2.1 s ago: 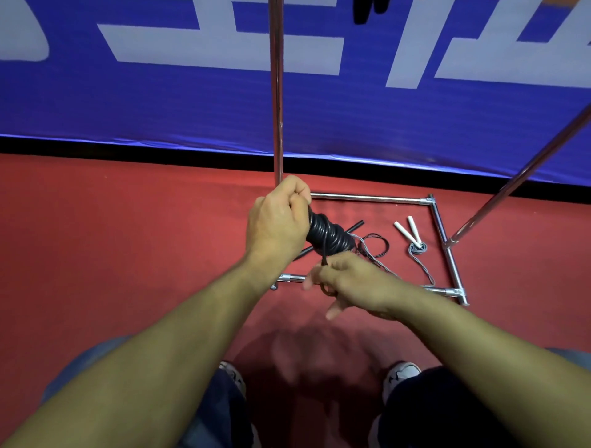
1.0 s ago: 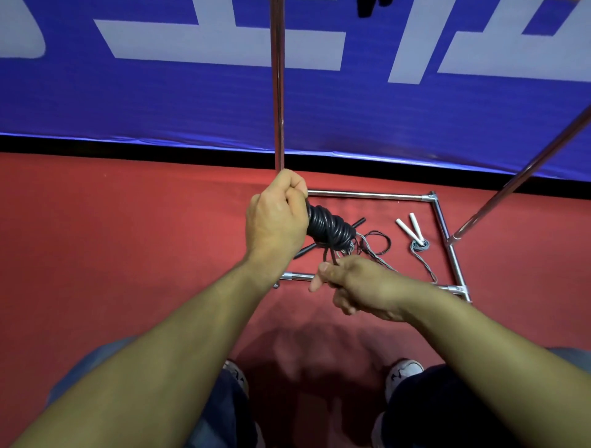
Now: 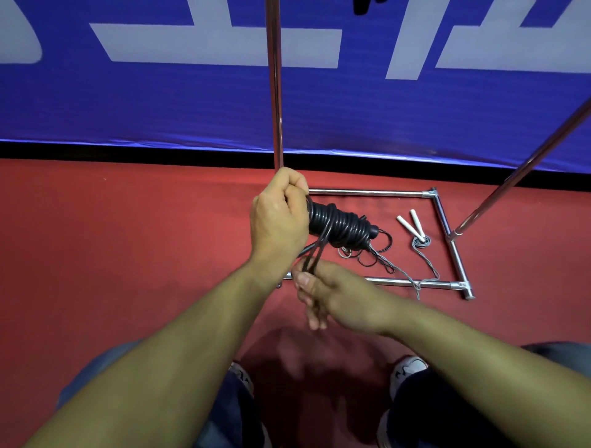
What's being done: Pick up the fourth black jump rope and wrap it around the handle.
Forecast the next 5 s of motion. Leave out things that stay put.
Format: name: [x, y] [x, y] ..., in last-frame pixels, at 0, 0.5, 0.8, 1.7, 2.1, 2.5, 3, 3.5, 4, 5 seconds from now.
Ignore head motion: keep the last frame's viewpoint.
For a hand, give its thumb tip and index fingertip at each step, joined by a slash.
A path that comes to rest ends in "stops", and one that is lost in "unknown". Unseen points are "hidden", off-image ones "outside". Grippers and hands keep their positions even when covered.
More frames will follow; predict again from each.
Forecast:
black jump rope with thick cord: [338, 226] [356, 292] [340, 278] [327, 267] [327, 268] [329, 273] [326, 275] [333, 288] [323, 273] hidden
left hand: [287, 190]/[304, 195] [329, 220]/[344, 233] [340, 210]/[321, 214] [343, 196]/[343, 216] [337, 190]/[334, 215] [340, 192]/[359, 219] [338, 191]/[348, 236] [349, 210]/[369, 239] [353, 205]/[372, 217] unknown
right hand: [299, 275]/[302, 289] [318, 271]/[311, 270] [319, 236]/[317, 242] [339, 230]/[344, 234] [338, 220]/[337, 201] [335, 222]/[339, 199] [336, 228]/[334, 223] [331, 238]/[344, 235] [352, 244]/[331, 221] unknown

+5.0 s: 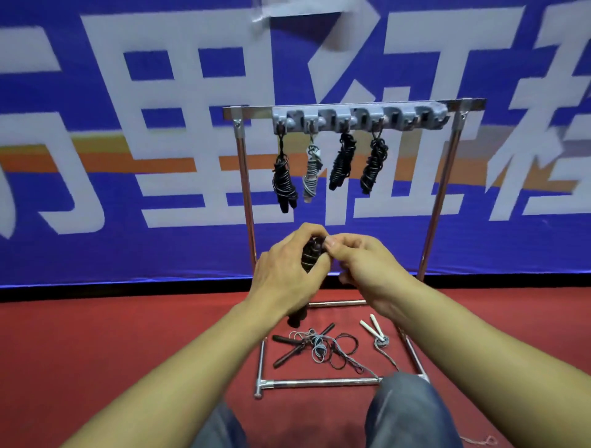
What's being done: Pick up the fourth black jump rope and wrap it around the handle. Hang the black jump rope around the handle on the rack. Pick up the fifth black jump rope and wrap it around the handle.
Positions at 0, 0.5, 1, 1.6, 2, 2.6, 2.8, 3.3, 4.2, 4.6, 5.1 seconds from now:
black jump rope with thick cord: [306, 270] [320, 236] [395, 186] [401, 188] [415, 157] [415, 157] [415, 157] [415, 157] [415, 157] hidden hidden
black jump rope with thick handles: [298, 346] [298, 346] [298, 346] [298, 346] [298, 346] [298, 346] [299, 342] [297, 326] [304, 312] [297, 295] [298, 316]
left hand: [328, 254]/[325, 237] [339, 221]/[341, 212] [408, 127]/[412, 138] [406, 140]/[409, 155] [335, 257]/[339, 250] [285, 345]/[288, 338] [291, 358]/[294, 337] [291, 331]/[292, 327] [314, 310]/[317, 302] [300, 300]/[299, 289] [305, 321]/[299, 304]
right hand: [323, 238]/[319, 253] [347, 215]/[358, 211] [421, 110]/[411, 109] [420, 128]/[421, 131] [352, 241]/[355, 244] [307, 334]/[305, 337] [305, 344]/[304, 338] [303, 321]/[303, 320] [330, 282]/[317, 276] [306, 305]/[312, 307] [340, 280]/[339, 295]

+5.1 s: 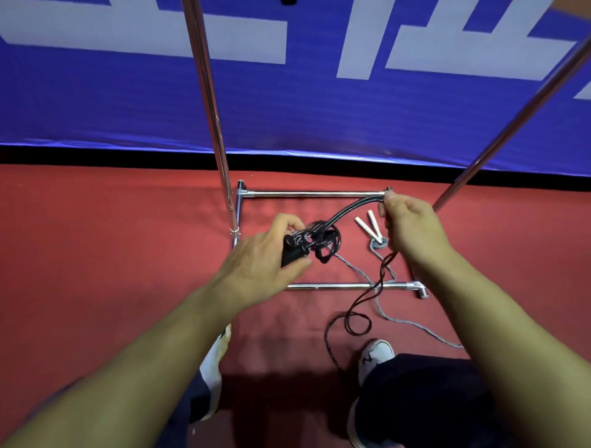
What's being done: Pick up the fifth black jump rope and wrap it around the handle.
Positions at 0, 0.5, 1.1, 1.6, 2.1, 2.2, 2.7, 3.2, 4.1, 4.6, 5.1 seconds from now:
black jump rope with thick handles: [297, 249] [284, 246] [299, 256] [308, 261] [295, 247] [295, 247] [311, 266] [333, 207] [320, 227] [247, 205] [313, 258]
left hand: [311, 259]/[302, 229] [295, 257]/[296, 224] [294, 228]/[299, 227] [287, 240]/[307, 229] [264, 229]/[295, 225] [278, 228]/[299, 229] [313, 244]/[277, 257] [277, 222]/[263, 242] [307, 213]/[337, 231] [259, 192]/[278, 193] [308, 254]/[306, 218]
right hand: [385, 190]/[378, 219] [308, 249]/[309, 266] [302, 258]/[315, 261] [316, 231]/[317, 225] [283, 267]/[295, 241] [287, 271]/[297, 245] [304, 267]/[302, 258] [342, 218]/[339, 209] [320, 243]/[309, 230] [273, 257]/[272, 241] [310, 246]/[318, 249]

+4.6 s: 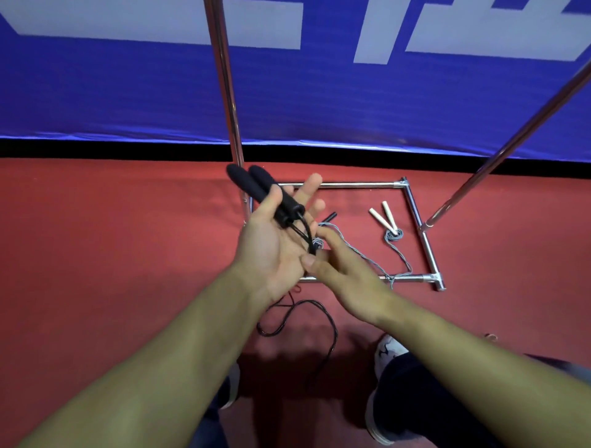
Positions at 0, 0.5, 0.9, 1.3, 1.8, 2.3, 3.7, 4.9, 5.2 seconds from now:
black jump rope with thick handles: [272, 199] [339, 253] [339, 217] [280, 51] hidden [285, 263] [308, 280] [241, 236] [214, 235]
left hand: [285, 185]/[304, 186] [334, 249]/[331, 211] [368, 139]/[426, 140] unknown
right hand: [301, 253]/[297, 235] [336, 240]/[345, 243] [426, 187]/[432, 179] [527, 137]/[470, 197] unknown

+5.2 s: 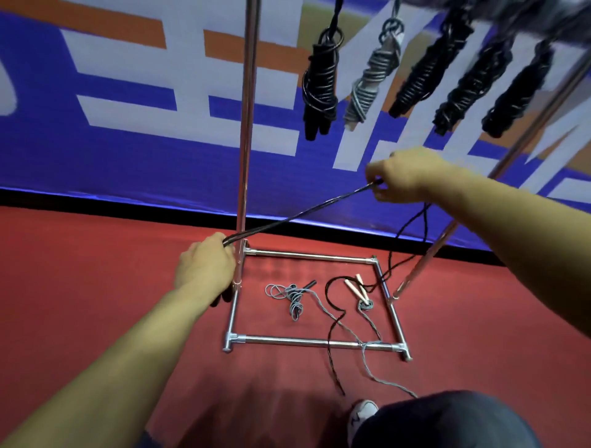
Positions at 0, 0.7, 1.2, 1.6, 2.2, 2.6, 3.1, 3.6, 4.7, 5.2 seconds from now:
black jump rope with thick handles: [227, 277] [269, 312] [286, 292] [299, 271] [304, 269] [301, 284] [278, 276] [273, 251] [281, 302] [277, 261]
left hand: [225, 244]/[226, 252] [273, 285]/[271, 292] [273, 275]/[288, 271] [274, 267]/[285, 260] [276, 245]/[284, 260] [269, 251]/[289, 256] [252, 243]/[260, 248] [233, 230]/[249, 236] [254, 266]/[273, 275] [234, 236]/[254, 235]
right hand: [377, 186]/[377, 177] [303, 291]/[299, 295] [286, 303]/[285, 319] [315, 259]/[305, 274] [307, 261]/[312, 285] [290, 307]/[285, 309] [280, 314]/[274, 311] [289, 286]/[283, 293] [316, 273]/[305, 269] [274, 305]/[291, 302]

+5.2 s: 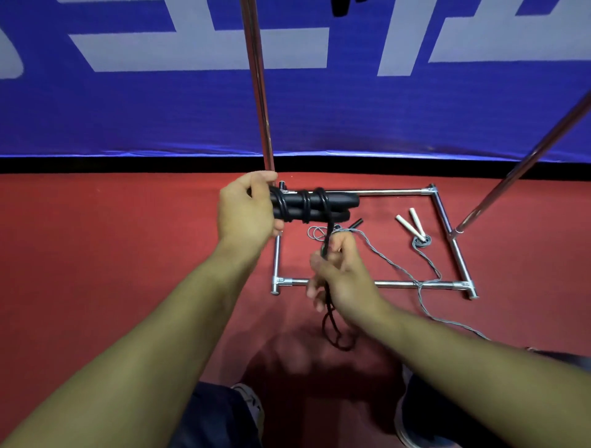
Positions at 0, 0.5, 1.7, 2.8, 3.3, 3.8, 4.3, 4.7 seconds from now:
black jump rope with thick handles: [309, 205] [279, 183] [300, 210] [305, 200] [324, 209] [326, 218] [308, 204] [251, 171]
left hand: [252, 179]/[276, 175] [221, 179]/[241, 167] [239, 183]/[263, 184] [245, 193]/[269, 188] [267, 204]/[290, 203] [269, 189]/[289, 191] [249, 172]/[272, 175] [189, 160]/[211, 158]
right hand: [311, 257]/[330, 253] [320, 244]/[311, 252] [312, 261]/[312, 251] [322, 221]/[309, 231] [338, 199]/[345, 228] [323, 212]/[324, 264] [303, 268]/[298, 288] [297, 276]/[284, 290]

